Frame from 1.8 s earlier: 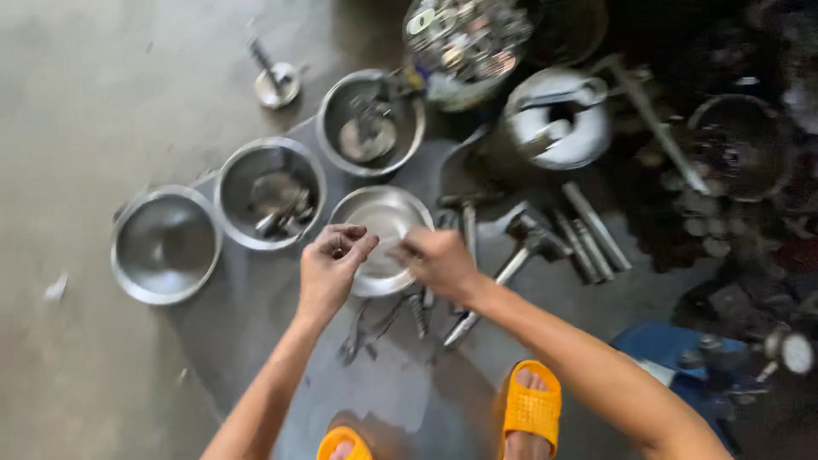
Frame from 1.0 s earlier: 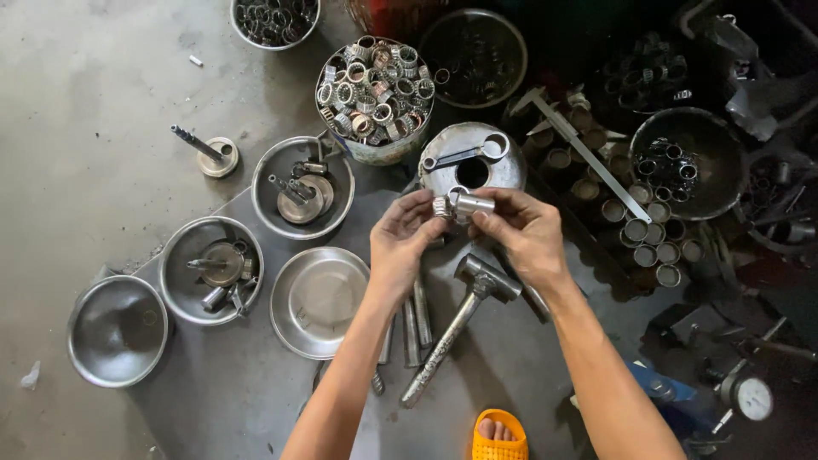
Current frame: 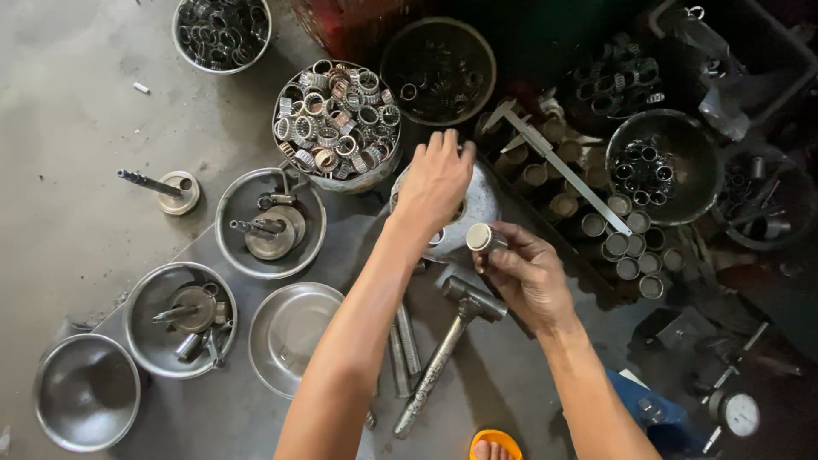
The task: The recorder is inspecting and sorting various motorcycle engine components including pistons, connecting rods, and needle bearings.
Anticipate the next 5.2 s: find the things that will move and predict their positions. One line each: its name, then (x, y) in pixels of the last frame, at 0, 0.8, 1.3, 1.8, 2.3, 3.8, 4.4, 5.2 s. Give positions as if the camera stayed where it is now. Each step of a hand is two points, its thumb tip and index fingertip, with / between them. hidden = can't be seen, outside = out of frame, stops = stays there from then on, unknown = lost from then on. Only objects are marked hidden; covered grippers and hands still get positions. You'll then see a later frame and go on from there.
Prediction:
steel connecting rod: (453, 194) (325, 354) (321, 371) (354, 354) (375, 363) (318, 327) (328, 335) (330, 331)
steel crank pin: (483, 239) (358, 342) (349, 358) (388, 324) (383, 367) (295, 318) (307, 363) (308, 365)
silver needle bearing: hidden (341, 343) (330, 361) (367, 323) (377, 349) hidden hidden hidden
short steel punch: (399, 368) (399, 368) (399, 368) (399, 368) (399, 368) (399, 368) (391, 335) (286, 396)
left hand: (453, 175)/(465, 143) (312, 362)/(320, 319) (315, 372)/(307, 336) (363, 352)/(345, 331) (387, 362)/(367, 335) (311, 327)/(297, 321) (297, 371)/(306, 362) (305, 369)/(308, 357)
right hand: (499, 255)/(485, 231) (357, 353)/(356, 325) (350, 372)/(343, 345) (401, 317)/(392, 301) (384, 328)/(368, 334) (366, 388)/(372, 382) (394, 355)/(401, 354) (315, 397)/(295, 373)

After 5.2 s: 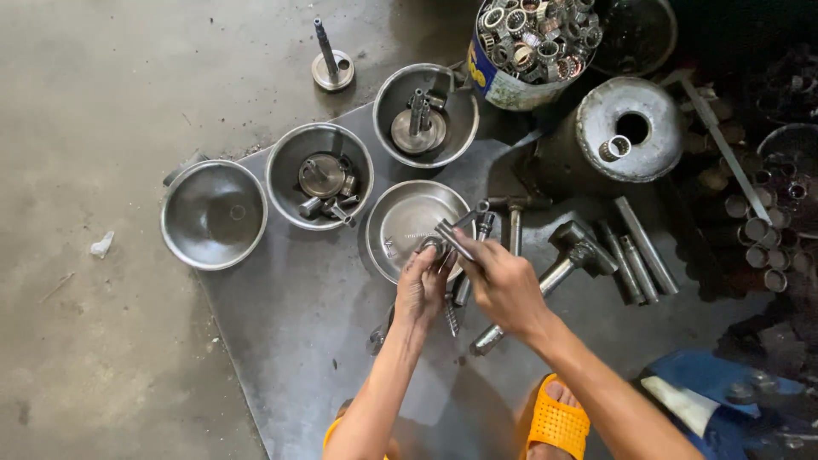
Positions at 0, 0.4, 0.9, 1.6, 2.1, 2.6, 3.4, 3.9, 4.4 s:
steel connecting rod: (460, 225) (447, 220) (452, 225) (454, 225) (418, 248) (480, 234) (645, 87) (634, 92) (634, 92)
steel crank pin: (432, 249) (432, 243) (430, 248) (433, 245) (439, 245) (506, 252) (674, 148) (666, 153) (666, 153)
silver needle bearing: hidden hidden hidden hidden (434, 238) (489, 245) hidden hidden hidden
shallow steel plate: (419, 233) (419, 233) (419, 233) (419, 233) (419, 233) (419, 233) (419, 233) (421, 232) (438, 237)
short steel punch: (456, 243) (458, 246) (459, 251) (459, 240) (538, 239) (529, 252) stops
left hand: (430, 251)/(432, 243) (423, 246)/(429, 241) (429, 254)/(432, 244) (433, 252)/(435, 239) (434, 256)/(428, 232) (499, 265)/(484, 243) (593, 130)/(592, 132) (415, 255)/(396, 259) (396, 268)/(404, 279)
right hand: (463, 262)/(457, 232) (461, 263)/(458, 241) (462, 267)/(462, 243) (462, 257)/(462, 232) (525, 251)/(545, 251) (496, 275)/(505, 234) (638, 171)/(663, 153) (556, 250)/(564, 249) (485, 212)/(488, 199)

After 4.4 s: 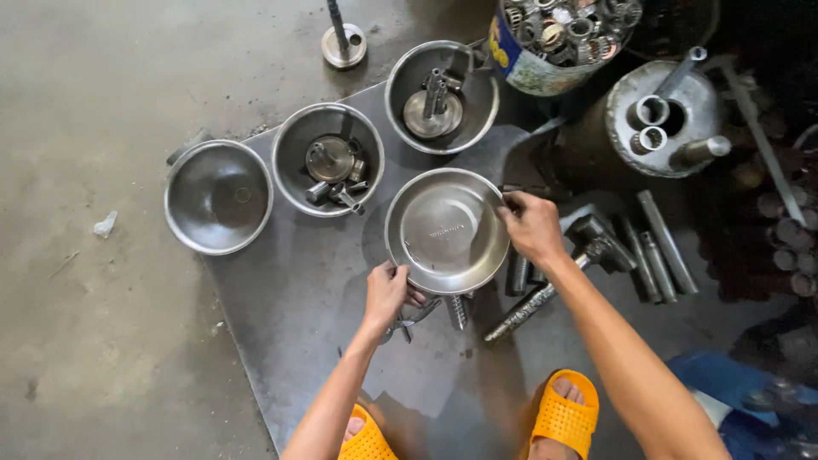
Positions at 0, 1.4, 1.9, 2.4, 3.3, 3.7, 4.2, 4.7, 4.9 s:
steel connecting rod: (670, 84) (670, 84) (670, 84) (670, 84) (670, 84) (670, 84) (659, 83) outside (502, 2)
steel crank pin: (702, 151) (702, 151) (702, 151) (702, 151) (702, 151) (702, 151) (702, 151) (695, 146) (771, 158)
left hand: (404, 262)/(412, 273) (363, 264)/(353, 273) (479, 255)/(472, 243) (558, 222)/(552, 210) (596, 162)/(610, 140) (600, 136)/(623, 112) (628, 128)/(647, 123) outside outside
right hand: (500, 208)/(503, 195) outside/(815, 244) (815, 244)/(801, 229) outside (815, 250)/outside (798, 251)/outside (791, 141)/(804, 123) (678, 157)/(684, 149) (811, 144)/(745, 166)

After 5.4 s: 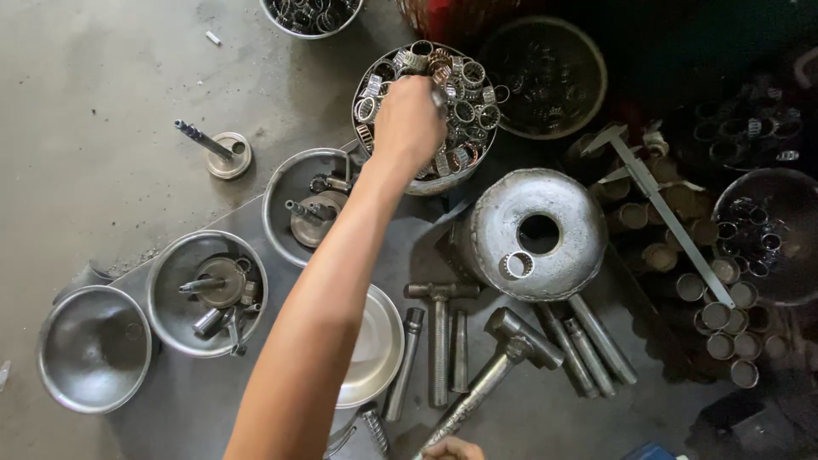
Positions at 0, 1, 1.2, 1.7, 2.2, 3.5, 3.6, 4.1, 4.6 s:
steel connecting rod: (437, 97) (277, 420) (268, 430) (287, 432) (288, 447) (304, 432) (284, 417) (323, 319) (443, 75)
steel crank pin: (524, 334) (325, 389) (325, 396) (323, 401) (315, 426) (354, 389) (381, 371) (422, 353) (458, 311)
copper needle bearing: hidden (309, 370) (316, 387) (316, 391) (308, 413) (340, 384) (369, 362) hidden hidden
left hand: (432, 110)/(429, 103) (303, 378)/(316, 350) (321, 410)/(315, 374) (281, 406)/(293, 353) (291, 421)/(302, 368) (321, 389)/(331, 424) (301, 378)/(301, 420) (358, 325)/(349, 309) (445, 111)/(425, 66)
right hand: (436, 439)/(434, 420) (342, 402)/(340, 360) (337, 411)/(332, 372) (328, 409)/(330, 378) (321, 431)/(320, 401) (343, 409)/(340, 374) (365, 386)/(361, 355) (401, 369)/(413, 336) (444, 320)/(456, 290)

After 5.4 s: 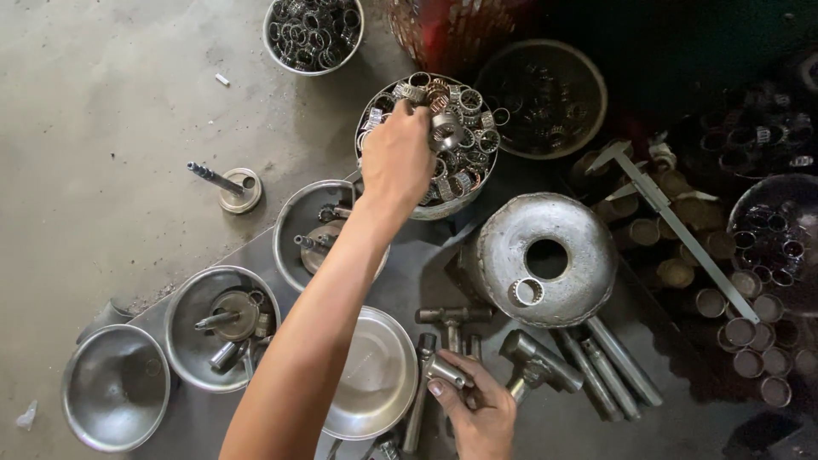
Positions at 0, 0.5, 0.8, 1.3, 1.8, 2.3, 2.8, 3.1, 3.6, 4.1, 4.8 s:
steel connecting rod: (444, 133) (456, 148) (457, 141) (387, 130) (298, 403) (313, 455) outside outside outside outside outside
steel crank pin: (446, 372) (443, 375) (438, 377) (436, 382) (412, 377) (352, 454) (358, 440) (354, 457) outside (388, 449) (398, 433)
silver needle bearing: hidden hidden hidden (431, 135) (349, 378) (338, 452) (341, 437) (338, 454) outside (371, 447) (383, 430)
left hand: (418, 145)/(422, 124) (428, 164)/(426, 155) (430, 156)/(432, 152) (422, 137)/(419, 141) (340, 407)/(336, 363) (341, 457)/(331, 415) outside/(315, 414) outside/(325, 415) outside/(323, 429) (358, 448)/outside (320, 434)/(333, 389)
right hand: (435, 382)/(445, 352) (432, 385)/(442, 356) (427, 390)/(436, 362) (425, 395)/(434, 363) (411, 402)/(421, 358) outside/(346, 436) (360, 455)/(361, 419) outside/(349, 440) outside/(352, 450) outside/(376, 423) (389, 456)/(387, 411)

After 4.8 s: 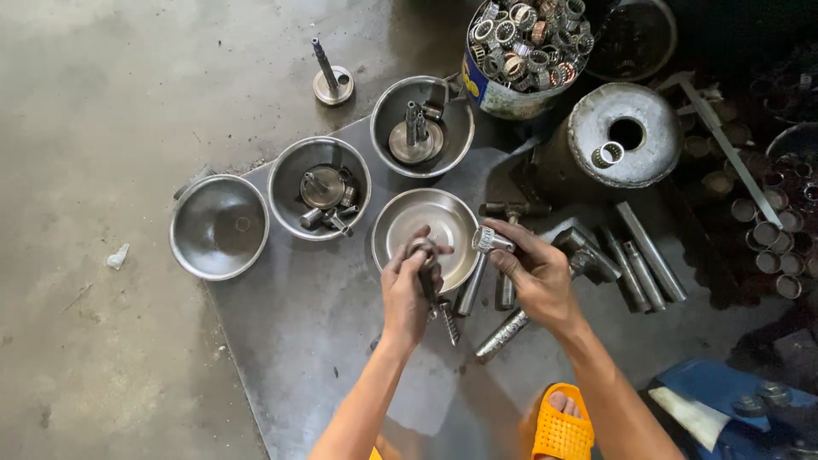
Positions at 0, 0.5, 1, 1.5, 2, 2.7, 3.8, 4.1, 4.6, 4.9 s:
steel connecting rod: (427, 279) (445, 268) (442, 277) (460, 268) (484, 276) (447, 267) (420, 238) (430, 237) stops
steel crank pin: (496, 241) (468, 262) (463, 266) (482, 260) (512, 267) (468, 260) (401, 264) (408, 263) (411, 262) (414, 258)
silver needle bearing: (483, 239) (455, 257) (450, 264) (467, 258) (499, 261) (456, 253) hidden hidden hidden hidden
thin dark steel tool: hidden hidden hidden hidden hidden hidden (447, 286) (430, 255) (437, 261) (437, 255)
left hand: (420, 252)/(428, 227) (434, 261)/(441, 228) (435, 274)/(438, 240) (458, 267)/(455, 235) (493, 285)/(488, 255) (463, 278)/(454, 255) (394, 265)/(398, 260) (406, 267)/(410, 260) (414, 271)/(415, 255) (414, 269)/(416, 254)
right hand: (487, 257)/(488, 226) (464, 274)/(469, 243) (462, 275)/(465, 253) (474, 272)/(472, 254) (522, 229)/(495, 245) (471, 229)/(464, 225) (457, 309)/(450, 280) (460, 283)/(451, 265) (461, 286)/(461, 276) (462, 283)/(459, 272)

